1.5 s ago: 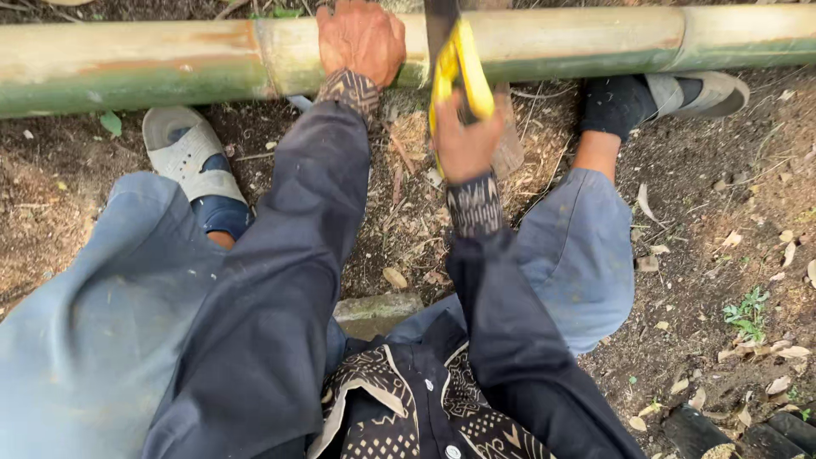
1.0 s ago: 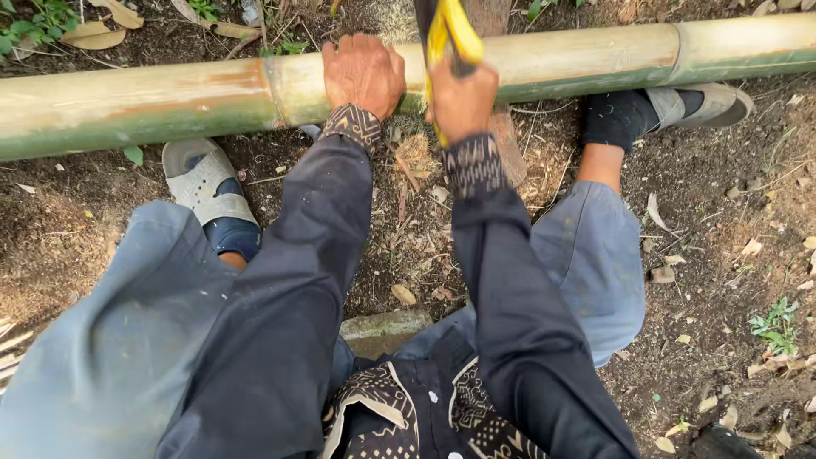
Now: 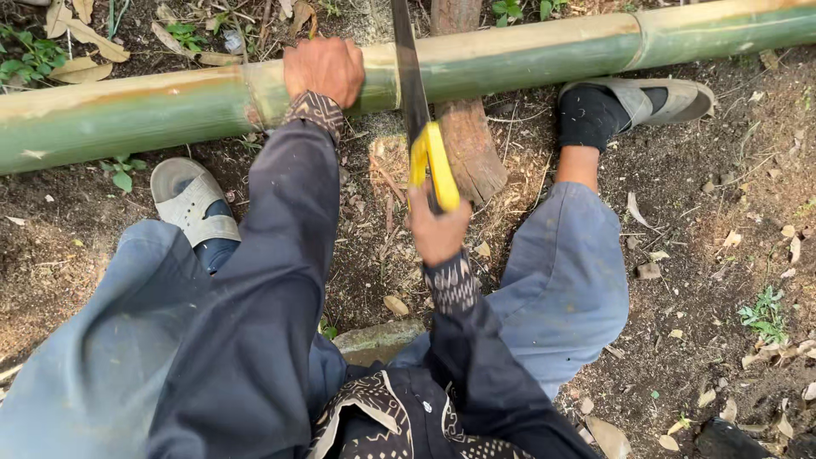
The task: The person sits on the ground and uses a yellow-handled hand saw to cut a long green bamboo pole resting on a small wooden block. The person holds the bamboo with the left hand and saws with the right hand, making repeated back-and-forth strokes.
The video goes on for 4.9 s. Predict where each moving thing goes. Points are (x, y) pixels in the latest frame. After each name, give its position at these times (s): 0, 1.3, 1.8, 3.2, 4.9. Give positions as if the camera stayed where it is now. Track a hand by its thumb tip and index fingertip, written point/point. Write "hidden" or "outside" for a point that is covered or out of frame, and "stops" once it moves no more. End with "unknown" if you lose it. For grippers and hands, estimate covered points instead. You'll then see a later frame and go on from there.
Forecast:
yellow-handled hand saw: (418, 117) (414, 156) (410, 143) (410, 34) (417, 124)
left hand: (346, 35)/(335, 70) (350, 29)/(341, 57) (353, 34)/(341, 57) (357, 53)/(345, 61) (362, 40)/(347, 61)
right hand: (412, 189)/(418, 191) (412, 225)/(417, 227) (406, 215)/(406, 219) (416, 91)/(416, 97) (421, 192)/(428, 190)

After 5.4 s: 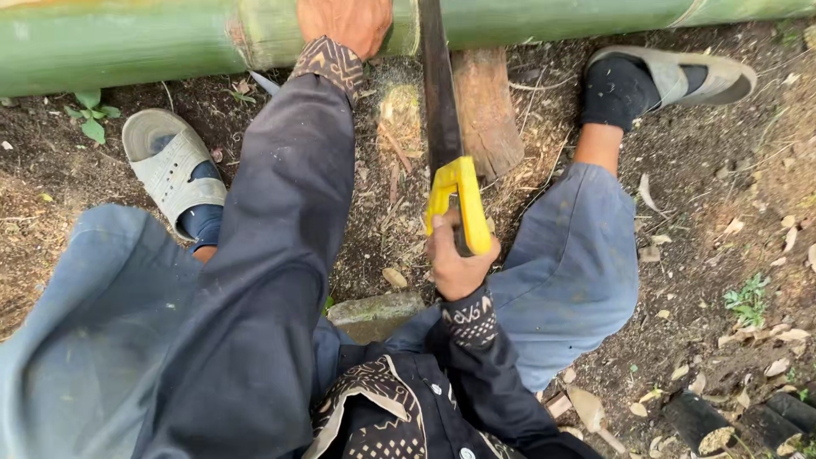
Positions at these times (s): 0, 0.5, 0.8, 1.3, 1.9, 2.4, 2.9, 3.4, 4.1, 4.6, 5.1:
yellow-handled hand saw: (445, 138) (431, 64) (435, 82) (546, 180) (466, 269) (458, 173) (509, 276) (483, 222) (471, 228) (526, 244) (512, 180)
long green bamboo pole: (403, 23) (394, 24) (411, 33) (409, 25) (394, 27) (398, 28) (389, 54) (405, 60) (406, 63) (408, 68) (410, 86)
left hand: outside/(364, 17) outside/(374, 21) (388, 0)/(379, 22) (393, 23)/outside outside outside (383, 49)/(318, 37) (368, 47)/(329, 25) (376, 76)/(315, 44) (392, 95)/(336, 40) (403, 123)/(354, 55)
right hand: (433, 213)/(438, 215) (427, 139)/(430, 142) (426, 162)/(434, 166) (527, 289)/(528, 287) (477, 330)/(482, 329) (454, 229)/(457, 235) (516, 347)/(518, 343) (479, 280)/(478, 284) (473, 290)/(481, 282) (526, 336)/(520, 321) (506, 253)/(499, 251)

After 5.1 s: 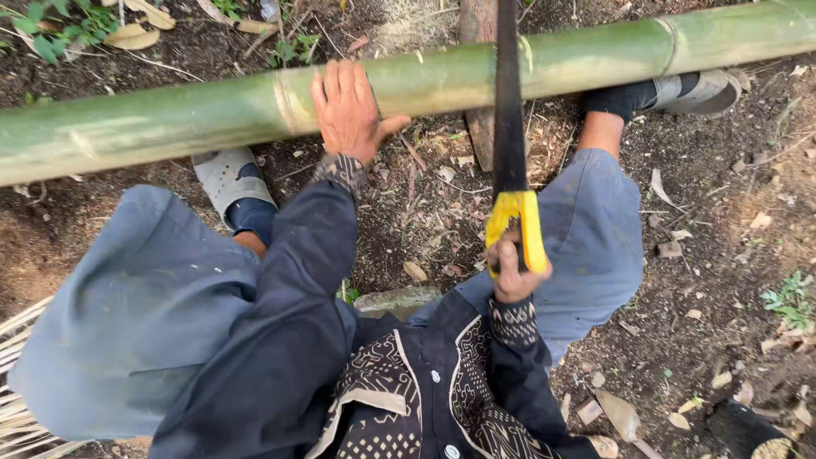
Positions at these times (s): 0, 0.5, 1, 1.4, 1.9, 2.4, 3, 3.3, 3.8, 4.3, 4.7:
yellow-handled hand saw: (510, 166) (482, 140) (450, 118) (427, 116) (427, 115) (432, 123) (427, 74) (432, 133) (436, 142) (434, 137) (427, 59)
long green bamboo pole: (408, 84) (408, 61) (406, 71) (405, 69) (402, 66) (407, 64) (404, 65) stops
left hand: (405, 121)/(354, 58) (396, 48)/(351, 49) (395, 66)/(353, 57) (402, 65)/(357, 51) (404, 62)/(358, 53) (406, 62)/(359, 51) (408, 58)/(361, 51) (407, 55)/(360, 48) (408, 55)/(362, 46) stops
right hand: (508, 239)/(502, 239) (481, 206)/(485, 206) (453, 185)/(458, 185) (430, 179)/(437, 180) (426, 180)/(431, 182) (432, 187)/(438, 188) (429, 148)/(431, 150) (432, 189)/(435, 190) (433, 198)/(435, 198) (431, 194)/(433, 192) (430, 132)/(433, 129)

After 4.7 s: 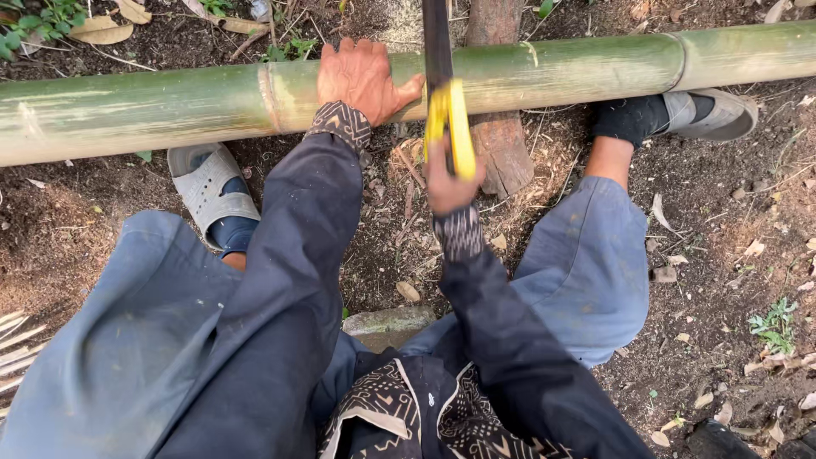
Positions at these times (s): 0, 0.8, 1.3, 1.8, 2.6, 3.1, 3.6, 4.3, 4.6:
yellow-handled hand saw: (440, 77) (441, 84) (445, 88) (444, 80) (444, 143) (448, 120) (448, 128) (447, 272) (455, 131)
long green bamboo pole: (413, 85) (413, 80) (416, 84) (416, 80) (417, 76) (418, 75) (420, 68) (416, 197) (423, 159)
left hand: (426, 77)/(376, 59) (392, 50)/(373, 50) (390, 55)/(372, 59) (390, 51)/(372, 58) (390, 50)/(369, 55) (392, 50)/(372, 55) (394, 39)/(372, 43) (395, 173)/(366, 171) (402, 121)/(369, 123)
right hand: (438, 153)/(440, 149) (434, 152)/(436, 157) (438, 157)/(441, 158) (441, 146)/(445, 146) (438, 210)/(444, 204) (442, 194)/(449, 188) (443, 191)/(446, 187) (447, 320)/(445, 316) (449, 192)/(453, 200)

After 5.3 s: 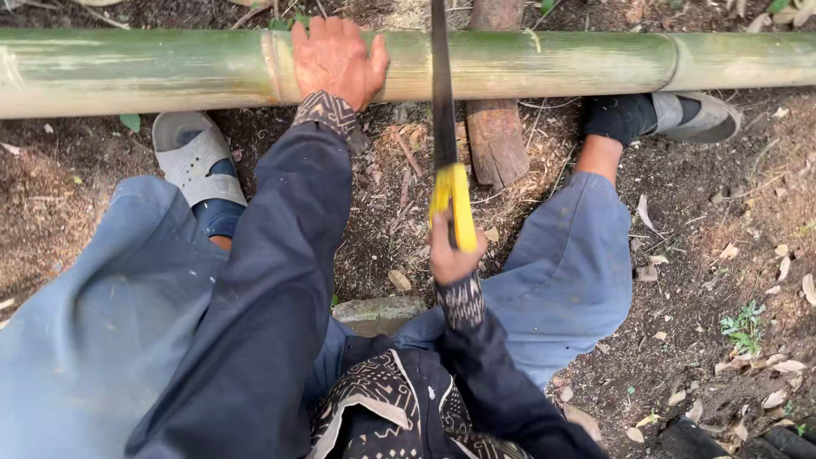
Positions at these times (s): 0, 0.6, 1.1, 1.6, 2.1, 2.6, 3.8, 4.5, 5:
yellow-handled hand saw: (445, 143) (449, 142) (447, 149) (444, 161) (449, 168) (447, 165) (444, 70) (445, 69) (439, 82)
left hand: (379, 37)/(346, 36) (379, 37)/(348, 31) (375, 41)/(342, 40) (376, 38)/(344, 40) (378, 35)/(345, 33) (381, 36)/(348, 45) (379, 31)/(349, 47) (380, 21)/(350, 43) (385, 45)/(360, 46)
right hand: (438, 203)/(442, 199) (438, 203)/(439, 201) (435, 203)/(439, 199) (436, 216)/(439, 211) (438, 224)/(442, 217) (441, 223)/(443, 218) (445, 135)/(442, 139) (442, 146)/(445, 147) (431, 168)/(430, 172)

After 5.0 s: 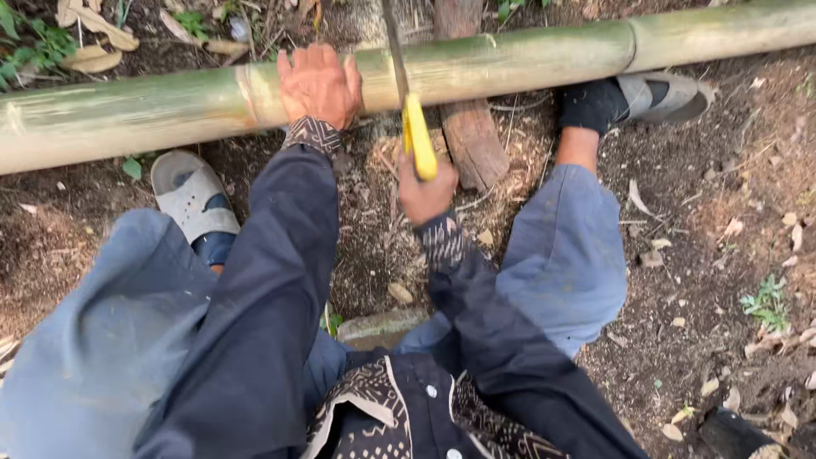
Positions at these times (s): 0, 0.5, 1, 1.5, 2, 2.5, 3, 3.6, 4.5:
yellow-handled hand saw: (405, 92) (401, 75) (409, 86) (406, 62) (411, 53) (412, 53) (411, 82) (408, 74) (403, 137)
long green bamboo pole: (380, 79) (378, 89) (381, 78) (381, 80) (384, 70) (388, 74) (386, 85) (382, 88) (383, 149)
left hand: (353, 64)/(331, 68) (348, 66)/(329, 70) (348, 63)/(329, 65) (349, 66)/(330, 63) (347, 59)/(327, 58) (352, 62)/(329, 52) (354, 69)/(332, 58) (353, 68)/(331, 59) (357, 139)/(338, 127)
right hand: (407, 171)/(407, 176) (406, 151)/(407, 161) (414, 159)/(416, 159) (407, 140)/(413, 140) (409, 134)/(413, 133) (408, 130)/(412, 129) (410, 155)/(413, 154) (415, 152)/(418, 152) (414, 199)/(423, 207)

